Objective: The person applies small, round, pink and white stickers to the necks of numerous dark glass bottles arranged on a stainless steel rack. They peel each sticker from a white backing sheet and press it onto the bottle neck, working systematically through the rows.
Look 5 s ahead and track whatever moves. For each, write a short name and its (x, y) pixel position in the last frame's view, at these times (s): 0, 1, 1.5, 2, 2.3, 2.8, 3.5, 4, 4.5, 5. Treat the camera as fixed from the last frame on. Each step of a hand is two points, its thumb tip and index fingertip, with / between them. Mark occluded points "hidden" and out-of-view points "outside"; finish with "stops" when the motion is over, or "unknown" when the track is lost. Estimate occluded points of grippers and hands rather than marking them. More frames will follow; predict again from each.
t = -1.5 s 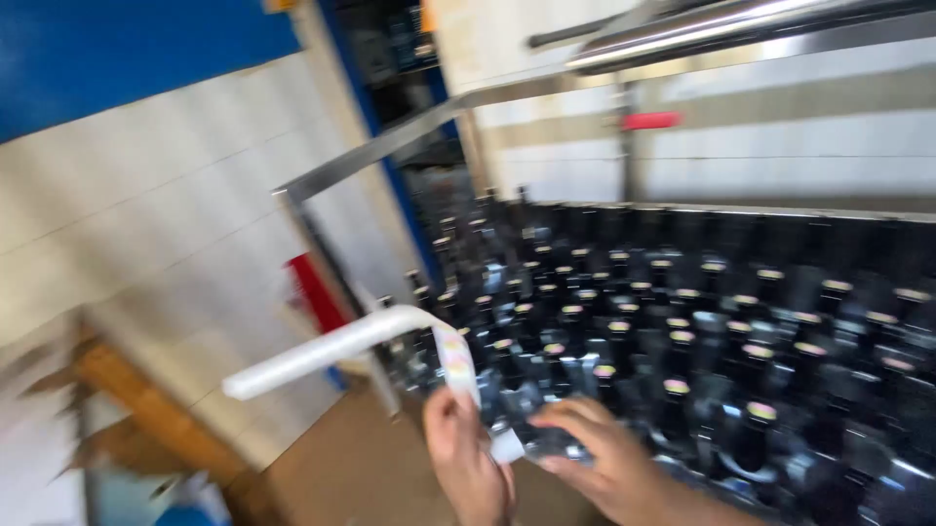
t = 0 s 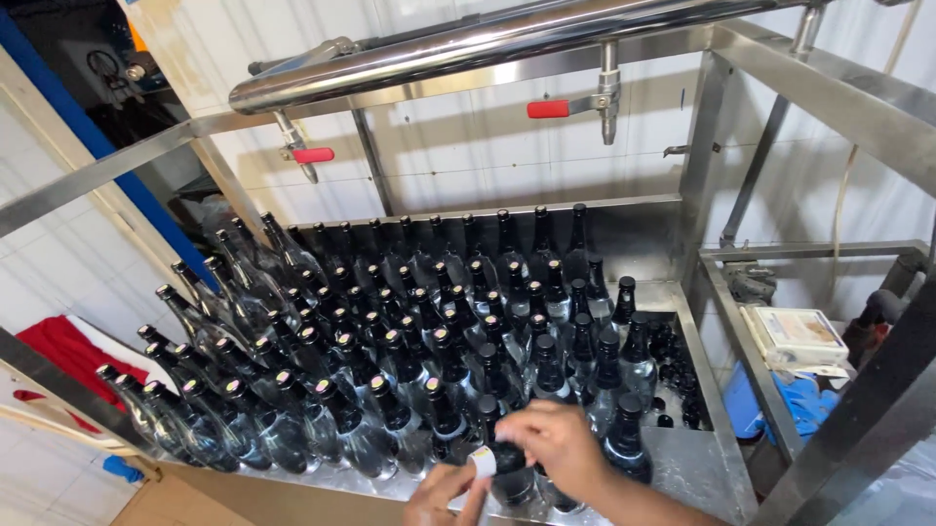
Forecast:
white sticker backing strip: (483, 465) (456, 424) (461, 419) (447, 417) (445, 414) (464, 408) (497, 440) (490, 427) (498, 432) (509, 440)
left hand: (486, 480)/(483, 463) (464, 446)/(455, 416) (465, 438)/(462, 414) (448, 433)/(457, 404) (444, 421)/(454, 402) (465, 414)/(466, 401) (502, 433)/(505, 426) (485, 430)/(489, 417) (490, 433)/(494, 424) (516, 452)/(511, 430)
right hand: (505, 431)/(496, 430) (472, 423)/(469, 393) (459, 383)/(457, 390) (514, 363)/(492, 346) (531, 380)/(493, 354) (456, 414)/(455, 382) (504, 420)/(489, 415) (568, 411)/(549, 396) (560, 437)/(547, 403) (512, 442)/(511, 410)

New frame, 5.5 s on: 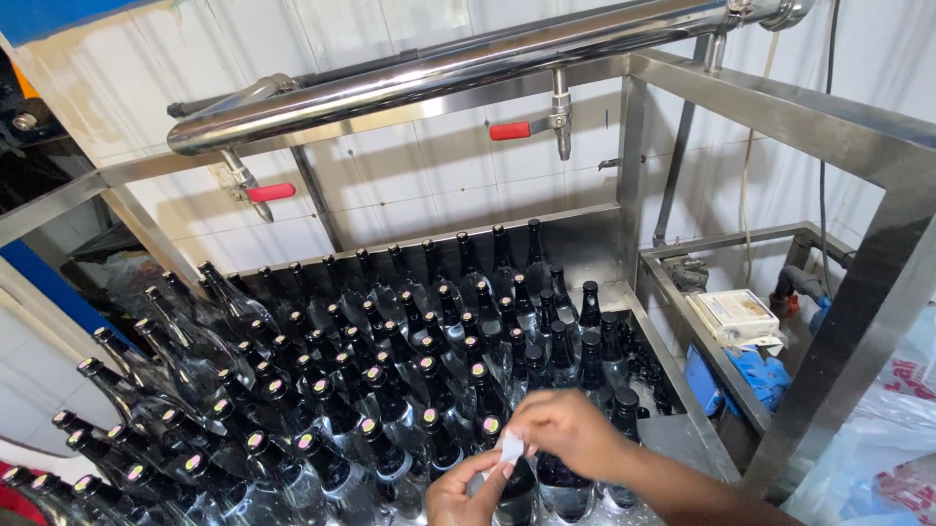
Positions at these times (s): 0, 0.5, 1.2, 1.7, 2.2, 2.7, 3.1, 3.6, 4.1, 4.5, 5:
white sticker backing strip: (509, 449) (498, 454) (510, 440) (532, 450) (529, 448) (536, 439) (570, 437) (580, 441) (515, 435) (495, 396) (495, 401)
round pink and white sticker: hidden hidden (513, 414) (538, 441) hidden hidden hidden hidden (625, 400) stops
left hand: (509, 469)/(507, 458) (505, 464)/(507, 444) (512, 464)/(504, 424) (540, 454)/(539, 444) (535, 456)/(536, 438) (541, 460)/(527, 424) (565, 453)/(557, 431) (570, 461)/(570, 438) (514, 442)/(497, 445) (499, 406)/(485, 385) (510, 417)/(511, 404)
right hand: (511, 430)/(507, 448) (541, 361)/(526, 344) (551, 359)/(545, 330) (537, 441)/(524, 431) (632, 400)/(624, 381) (618, 427)/(613, 399) (593, 443)/(583, 404) (593, 407)/(585, 408) (586, 359)/(576, 331) (593, 359)/(582, 336) (500, 398)/(498, 387)

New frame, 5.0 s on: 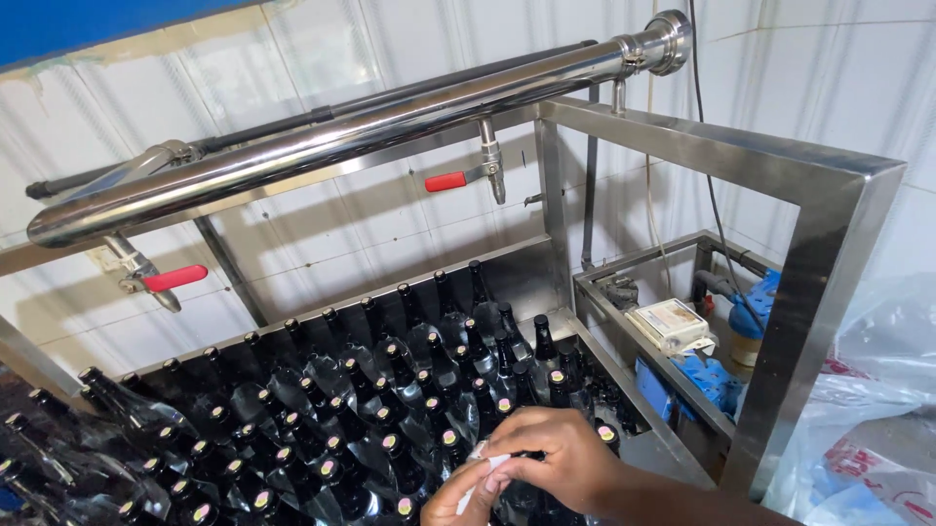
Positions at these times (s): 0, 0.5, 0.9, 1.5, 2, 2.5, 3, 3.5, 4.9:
white sticker backing strip: (480, 468) (464, 457) (450, 433) (457, 426) (469, 408) (469, 418) (463, 410) (451, 415) (460, 423)
left hand: (496, 480)/(493, 464) (467, 478)/(462, 451) (459, 448)/(445, 427) (464, 434)/(452, 424) (481, 412)/(474, 404) (487, 420)/(488, 417) (472, 418)/(454, 399) (458, 416)/(461, 408) (481, 430)/(474, 425)
right hand: (490, 468)/(485, 455) (515, 359)/(509, 372) (535, 372)/(510, 368) (527, 363)/(521, 343) (489, 411)/(477, 384) (495, 407)/(484, 403) (517, 341)/(496, 330) (536, 351)/(495, 341) (486, 409)/(476, 415)

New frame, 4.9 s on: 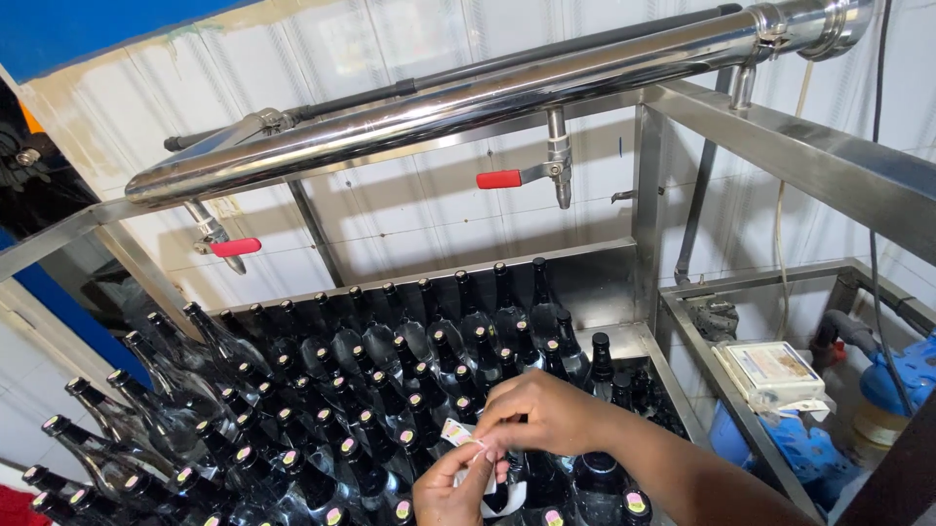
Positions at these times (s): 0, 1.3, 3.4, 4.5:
white sticker backing strip: (465, 443) (466, 433) (442, 455) (430, 452)
left hand: (495, 450)/(488, 441) (482, 459)/(462, 416) (461, 493)/(445, 460) (445, 468)/(445, 450)
right hand: (484, 444)/(475, 445) (596, 330)/(556, 310) (564, 281)/(533, 258) (447, 460)/(420, 435)

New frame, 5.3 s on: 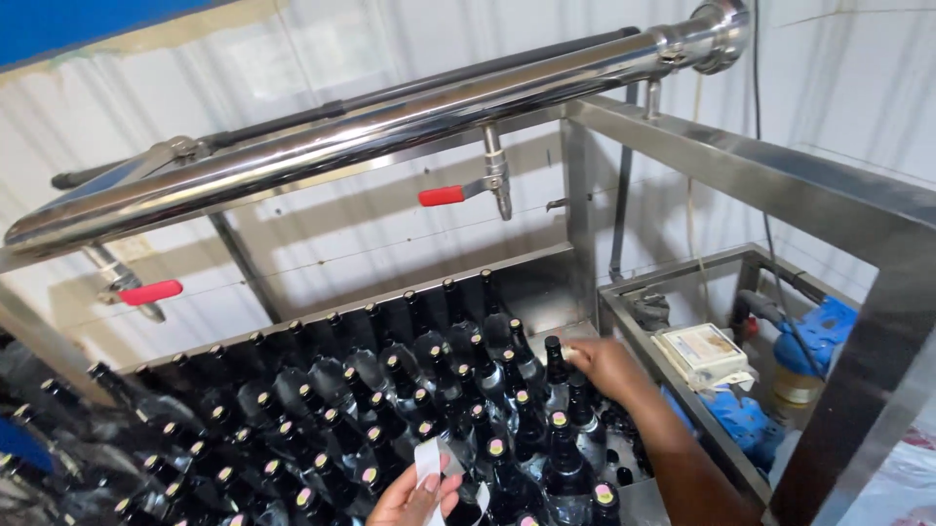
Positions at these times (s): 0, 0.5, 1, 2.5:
white sticker backing strip: (429, 465) (432, 446) stops
left hand: (432, 484)/(433, 456) (439, 485)/(424, 443) (439, 471)/(429, 436) (434, 482)/(426, 445)
right hand: (562, 357)/(555, 339) (584, 406)/(566, 373) (579, 377)/(578, 353) (572, 355)/(539, 334)

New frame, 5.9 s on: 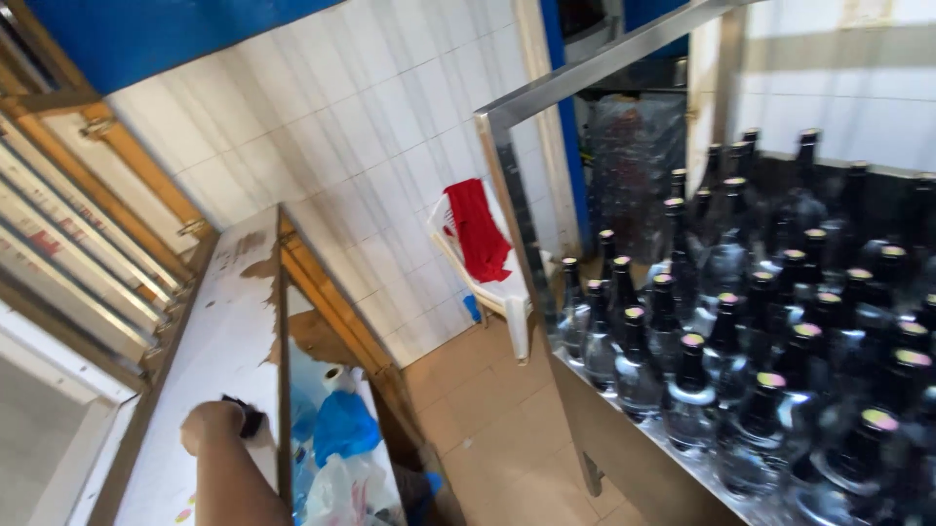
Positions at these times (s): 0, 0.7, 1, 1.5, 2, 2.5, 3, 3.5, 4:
stack of black neck sleeves: (244, 416) outside outside outside outside outside outside outside outside
left hand: (251, 408)/(232, 422) outside outside outside outside outside outside outside outside

